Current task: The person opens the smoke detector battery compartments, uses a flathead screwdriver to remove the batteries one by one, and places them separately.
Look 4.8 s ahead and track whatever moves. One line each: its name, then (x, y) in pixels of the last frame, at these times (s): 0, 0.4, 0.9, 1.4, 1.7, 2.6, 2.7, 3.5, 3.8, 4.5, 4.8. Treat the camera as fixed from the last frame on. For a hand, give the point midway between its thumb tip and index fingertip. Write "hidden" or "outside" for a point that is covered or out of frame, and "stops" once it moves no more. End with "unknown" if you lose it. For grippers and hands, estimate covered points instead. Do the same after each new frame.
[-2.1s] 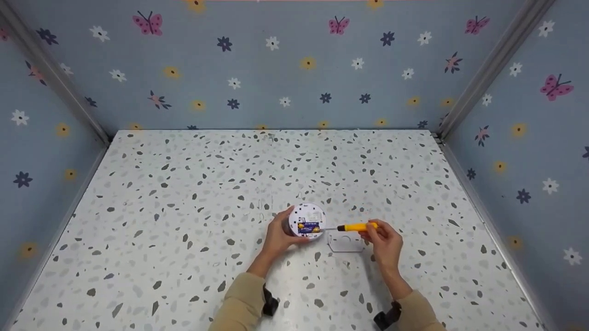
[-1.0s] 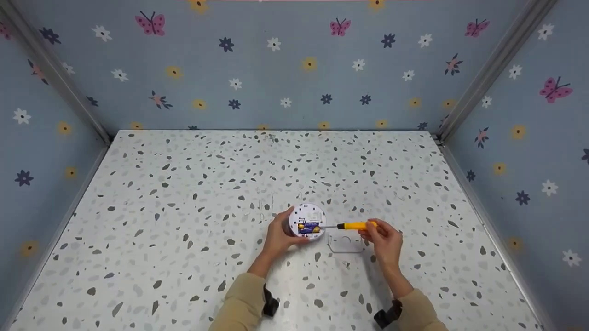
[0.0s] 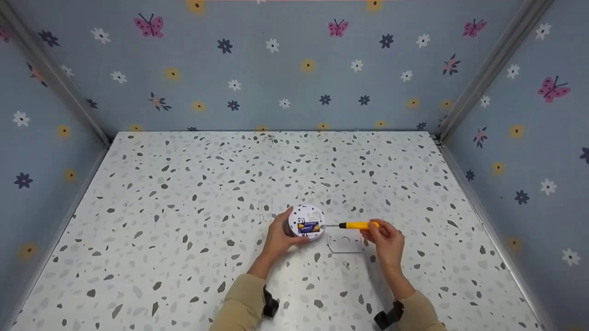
blue and gold battery: (309, 229) (311, 228) (313, 227) (315, 226) (316, 225) (316, 225) (316, 225) (316, 223) (317, 221) (313, 216) (311, 215)
left hand: (294, 218) (293, 220) (288, 222) (287, 226) (283, 223) (293, 200) (294, 200) (293, 204) (290, 207) (287, 215) (287, 218)

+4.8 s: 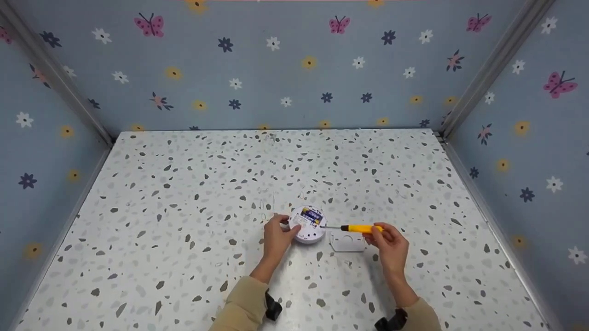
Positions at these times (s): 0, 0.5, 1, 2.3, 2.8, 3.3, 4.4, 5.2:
yellow-handled screwdriver: (354, 228) (354, 227) (352, 223) (347, 215) (344, 212) (336, 205) (338, 204) (345, 208)
right hand: (368, 222) (367, 220) (365, 215) (357, 206) (350, 201) (336, 192) (339, 189) (350, 193)

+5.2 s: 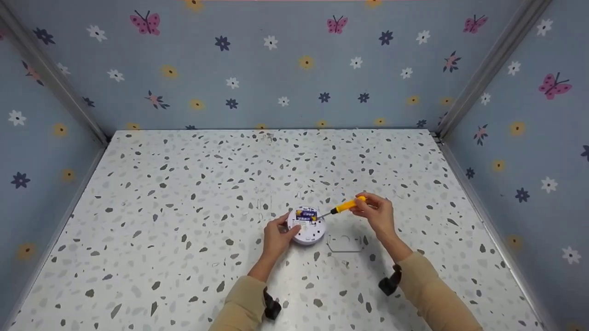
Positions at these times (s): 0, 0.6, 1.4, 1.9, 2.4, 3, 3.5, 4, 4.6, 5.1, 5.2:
yellow-handled screwdriver: (342, 208) (345, 209) (348, 213) (348, 215) (347, 212) (357, 211) (362, 208) (371, 202) stops
right hand: (347, 193) (353, 196) (358, 202) (358, 203) (358, 201) (368, 204) (372, 201) (380, 196) (382, 198) (379, 205) (379, 205)

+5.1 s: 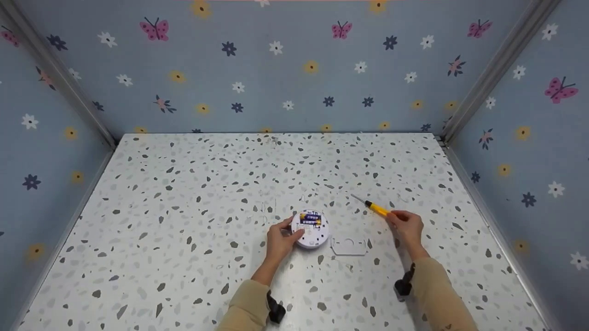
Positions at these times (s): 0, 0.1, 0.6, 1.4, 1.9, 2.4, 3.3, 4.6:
right hand: (384, 208) (383, 209) (383, 211) (377, 207) (358, 207) (337, 208) (313, 209) (297, 210)

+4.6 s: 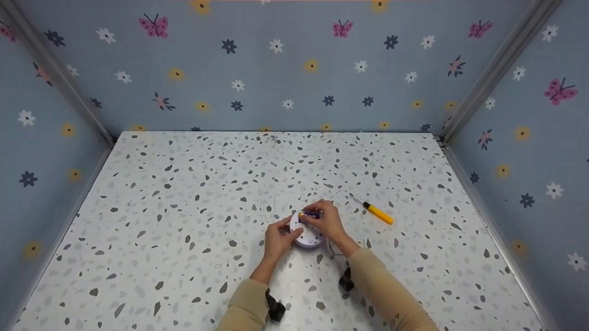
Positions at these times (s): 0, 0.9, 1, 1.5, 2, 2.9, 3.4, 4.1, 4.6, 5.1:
blue and gold battery: (309, 215) (309, 216) (309, 216) (309, 216) (309, 216) (308, 215) (309, 213) (322, 212) (334, 210) (343, 209)
right hand: (296, 209) (294, 209) (294, 209) (295, 210) (295, 209) (295, 208) (296, 206) (308, 205) (320, 205) (327, 202)

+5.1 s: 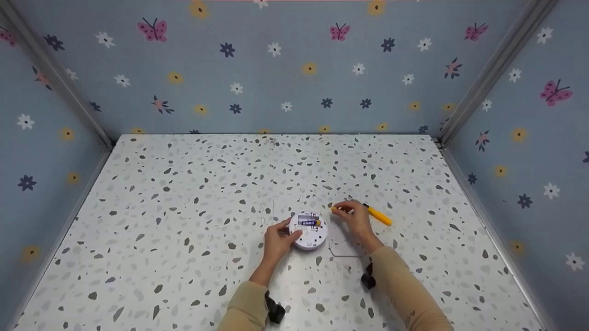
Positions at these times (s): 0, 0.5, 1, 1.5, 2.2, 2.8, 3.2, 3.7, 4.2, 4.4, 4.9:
right hand: (326, 204) (326, 202) (325, 202) (326, 203) (324, 203) (316, 211) (311, 215) (309, 218) (310, 218) (310, 218) (316, 217)

